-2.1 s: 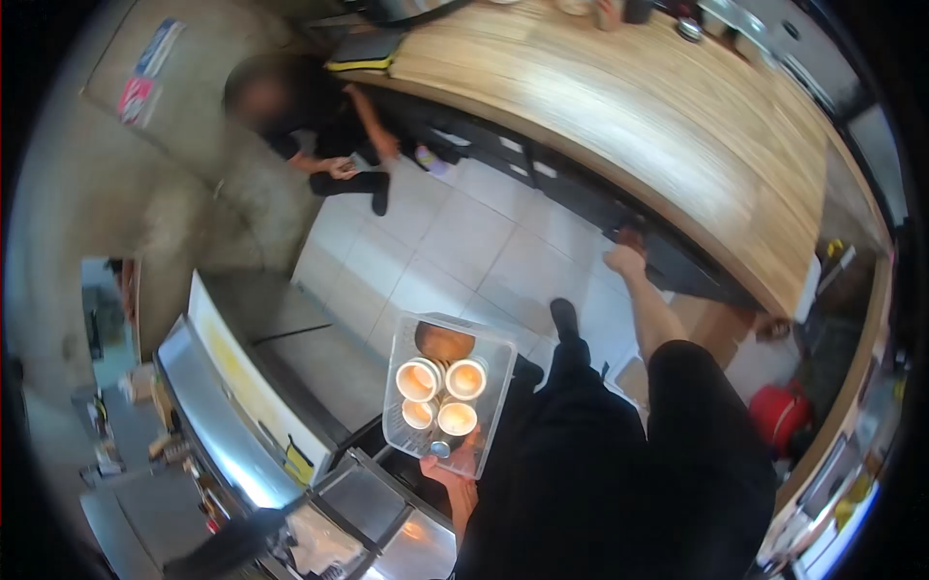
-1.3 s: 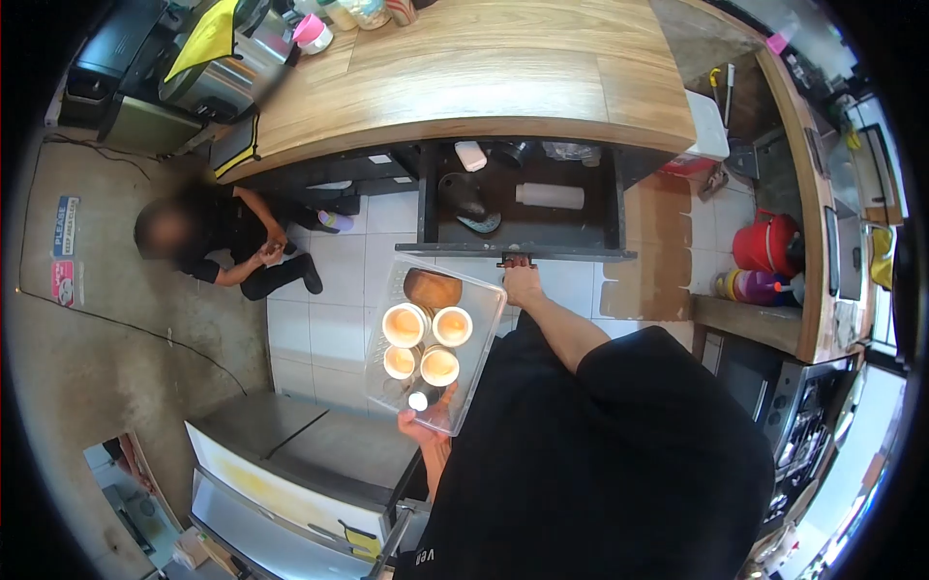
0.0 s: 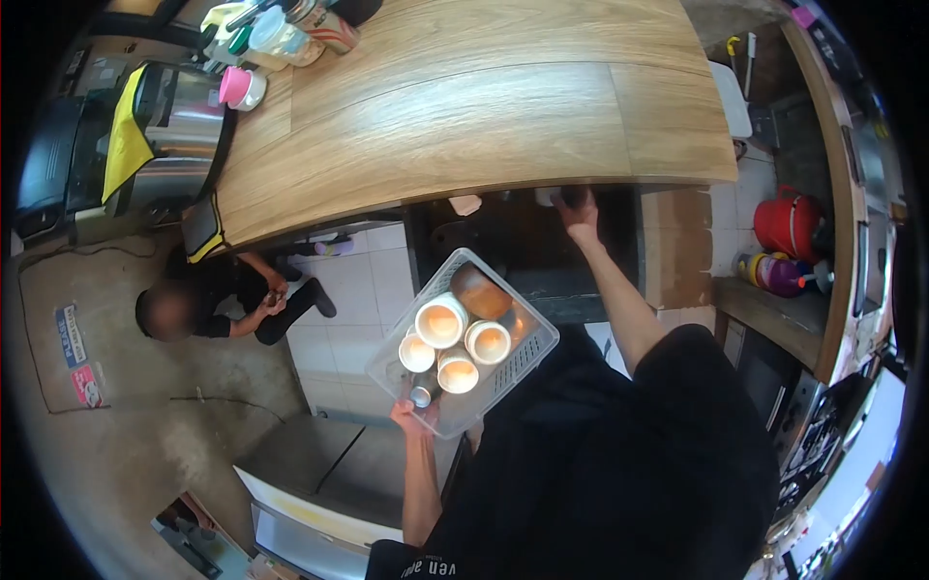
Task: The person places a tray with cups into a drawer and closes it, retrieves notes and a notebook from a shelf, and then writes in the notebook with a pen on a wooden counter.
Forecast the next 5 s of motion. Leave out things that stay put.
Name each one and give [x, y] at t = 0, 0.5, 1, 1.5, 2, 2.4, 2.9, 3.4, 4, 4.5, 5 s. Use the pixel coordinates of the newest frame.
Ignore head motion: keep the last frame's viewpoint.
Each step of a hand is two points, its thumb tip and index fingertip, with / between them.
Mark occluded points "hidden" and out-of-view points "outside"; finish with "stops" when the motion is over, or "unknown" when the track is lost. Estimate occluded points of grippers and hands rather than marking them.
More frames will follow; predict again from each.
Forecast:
clear plastic tray with cups: [462, 342] [559, 264] [572, 260] [570, 252] [570, 252] [570, 252] hidden hidden hidden hidden hidden
black drawer: [523, 254] [523, 254] [523, 254] [523, 254] [527, 261] [520, 246] [515, 212] [530, 204] hidden hidden hidden
left hand: [407, 404]/[412, 364] [485, 281]/[503, 258] [506, 266]/[507, 267] [491, 260]/[479, 251] [426, 321]/[451, 305] [419, 291]/[454, 280] [402, 220]/[444, 197] [447, 250]/[462, 257] [472, 463]/[485, 456] [465, 466]/[477, 465] [351, 508]/[366, 504]
right hand: [557, 192]/[571, 177] [620, 266]/[620, 251] [623, 278]/[627, 275] [646, 306]/[647, 319] [644, 289]/[624, 287] [644, 268]/[626, 268] [651, 194]/[628, 192] [614, 208]/[603, 213] [434, 348]/[444, 345] [406, 370]/[410, 364] [282, 449]/[292, 444]

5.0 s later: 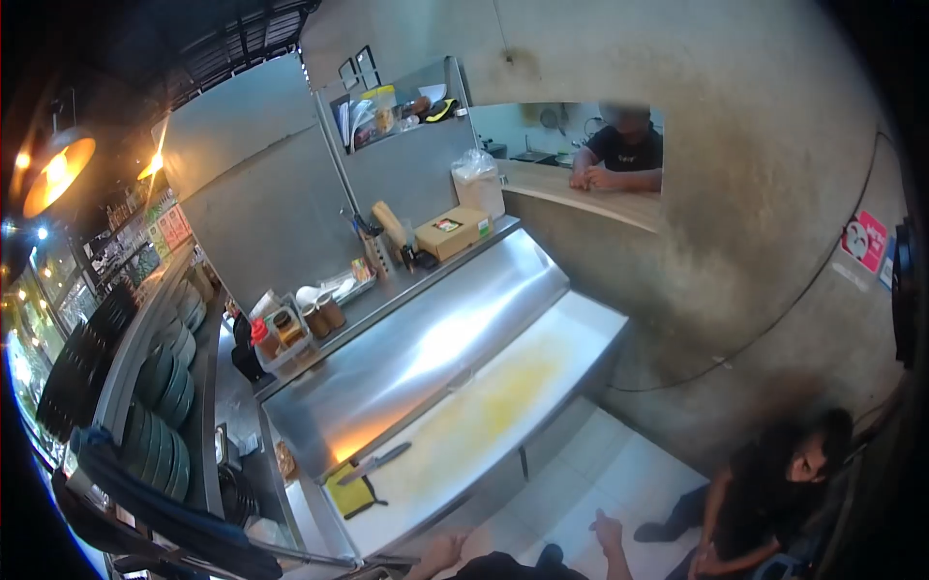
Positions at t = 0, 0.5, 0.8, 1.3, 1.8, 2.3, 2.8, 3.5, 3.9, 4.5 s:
white sheet of handwritten notes: [433, 94] [433, 94] [433, 94] [448, 89] [439, 85] [493, 185] [502, 263] [518, 266] [520, 264] [527, 270]
left hand: [462, 532]/[452, 546] [451, 390]/[448, 381] [466, 198]/[461, 183] [458, 94]/[447, 92] [447, 80]/[440, 80] [476, 181]/[473, 179] [511, 287]/[518, 269] [502, 289]/[492, 270] [507, 291]/[492, 271] [517, 293]/[503, 278]
right hand: [598, 511]/[590, 529] [591, 418]/[592, 419] [595, 364]/[598, 363] [589, 306]/[600, 303] [574, 284]/[581, 284] [548, 235]/[542, 235] [526, 257]/[509, 266] [542, 264]/[533, 266] [545, 260]/[537, 262] [554, 263]/[543, 267]

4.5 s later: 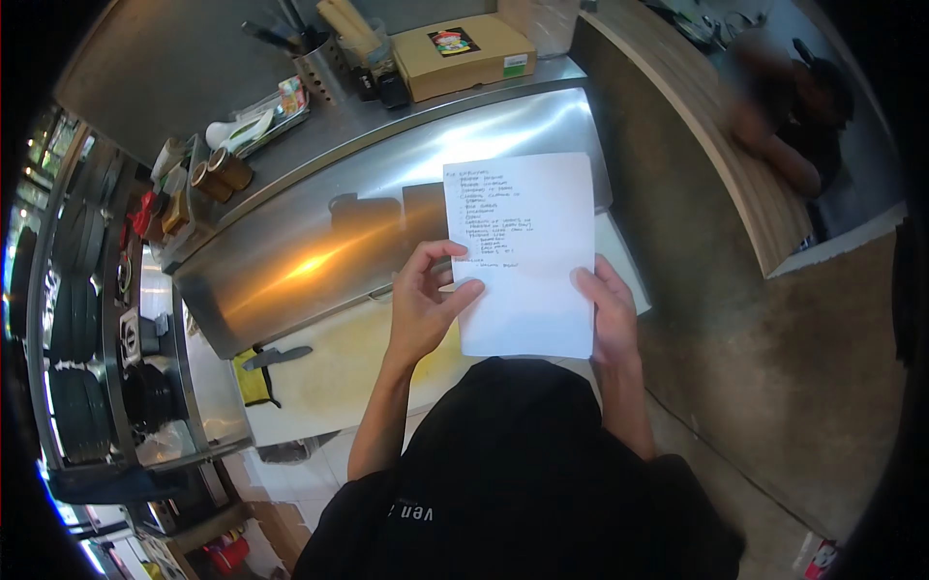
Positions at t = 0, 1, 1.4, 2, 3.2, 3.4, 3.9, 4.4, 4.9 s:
white sheet of handwritten notes: [520, 255] [463, 266] [489, 277] [558, 277] [544, 269] [597, 244] [628, 205] [616, 123] outside
left hand: [475, 291]/[464, 243] [421, 293]/[418, 251] [470, 285]/[476, 241] [517, 249]/[560, 246] [552, 262]/[551, 270] [564, 225]/[583, 227] outside outside outside
right hand: [582, 269]/[561, 253] [619, 506]/[531, 497] [527, 418]/[517, 391] [568, 351]/[568, 317] [531, 344]/[581, 282] [610, 289]/[623, 270] [652, 239]/[652, 238] [650, 150]/[645, 151] unknown

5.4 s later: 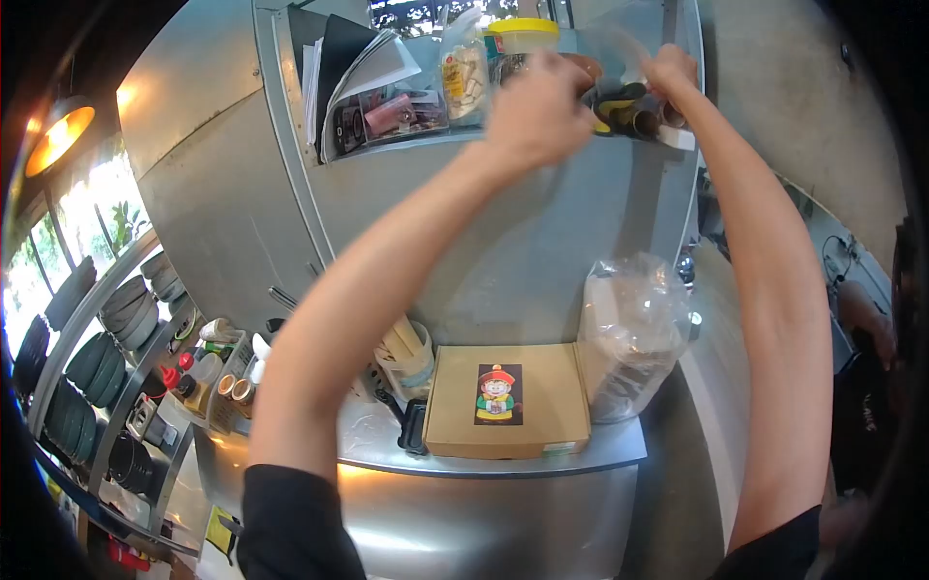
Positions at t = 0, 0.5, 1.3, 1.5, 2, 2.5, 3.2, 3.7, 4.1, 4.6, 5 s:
white sheet of handwritten notes: [627, 58] [632, 61] [642, 64] [644, 64] stops
blue spiral notebook: [311, 90] [324, 64] [290, 83] [301, 82] [302, 96] [320, 84] [163, 265] outside outside outside outside
left hand: [584, 109]/[575, 80] [361, 103]/[319, 76] [300, 93]/[288, 100] [316, 84]/[295, 107] [291, 80]/[296, 98] [327, 79]/[327, 84] [112, 327]/[129, 306] outside outside outside outside
right hand: [647, 62]/[647, 70] [644, 52]/[660, 30] [568, 41]/[583, 23] [533, 56]/[554, 38] [437, 191]/[463, 149] [372, 288]/[392, 255] [299, 432]/[356, 370] outside outside outside outside

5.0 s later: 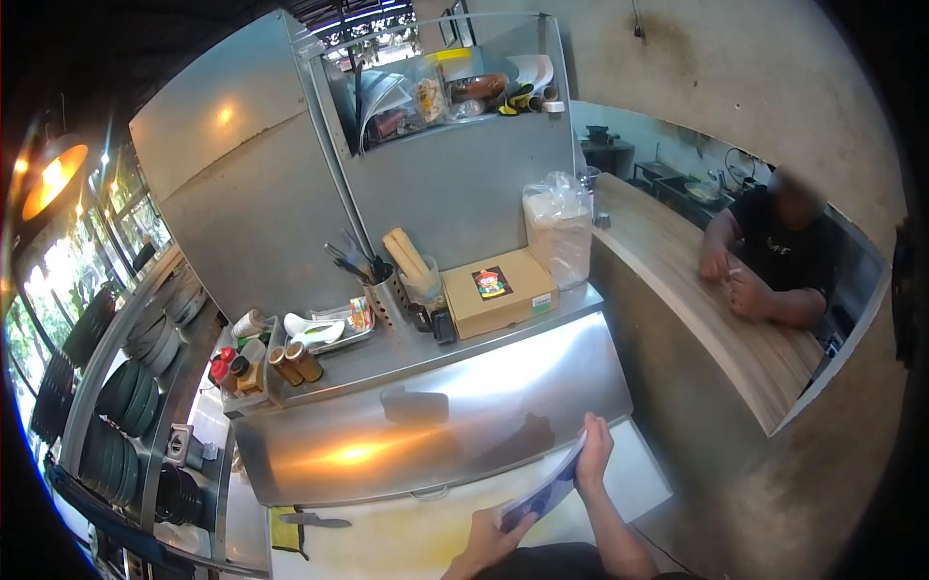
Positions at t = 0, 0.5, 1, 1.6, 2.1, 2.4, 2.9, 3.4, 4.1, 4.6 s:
blue spiral notebook: [544, 486] [549, 496] [539, 488] [549, 493] [545, 485] [529, 489] [543, 474] [552, 480] [541, 491] [528, 508]
left hand: [534, 516]/[529, 503] [535, 513]/[520, 501] [523, 506]/[516, 502] [491, 528]/[523, 498] [528, 492]/[537, 485] [521, 490]/[527, 487] [495, 475]/[500, 465] [472, 480]/[471, 473] [503, 490]/[504, 475] [519, 501]/[521, 494]
right hand: [590, 414]/[582, 430] [579, 434]/[601, 416] [679, 468]/[737, 407] [562, 477]/[547, 473] [548, 489]/[538, 470] [510, 516]/[528, 480] [587, 487]/[577, 451] [635, 473]/[601, 460] [580, 494]/[559, 471] [520, 529]/[539, 485]

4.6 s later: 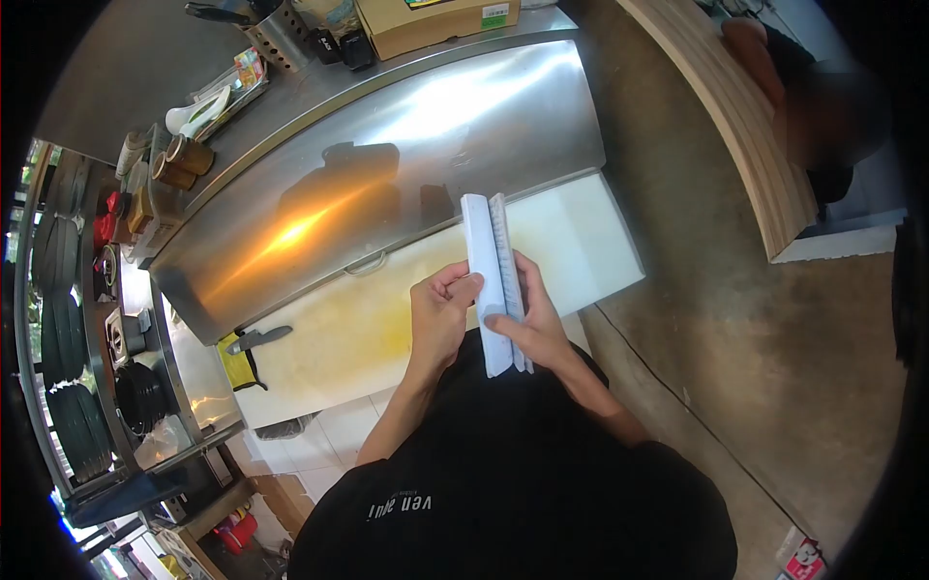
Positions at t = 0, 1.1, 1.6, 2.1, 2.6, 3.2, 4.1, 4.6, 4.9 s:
blue spiral notebook: [495, 286] [475, 289] [480, 277] [542, 320] [492, 344] [543, 199] [361, 272] [392, 268] [369, 280]
left hand: [482, 275]/[483, 263] [363, 256]/[368, 238] [365, 254]/[365, 233] [525, 269]/[527, 238] [489, 273]/[495, 291] [389, 261]/[411, 234] [373, 256]/[359, 248] [381, 254]/[372, 240] [382, 267]/[374, 252]
right hand: [487, 318]/[505, 249] [573, 279]/[548, 258] [571, 293]/[553, 256] [496, 285]/[491, 247] [518, 292]/[496, 283] [579, 247]/[582, 213] unknown

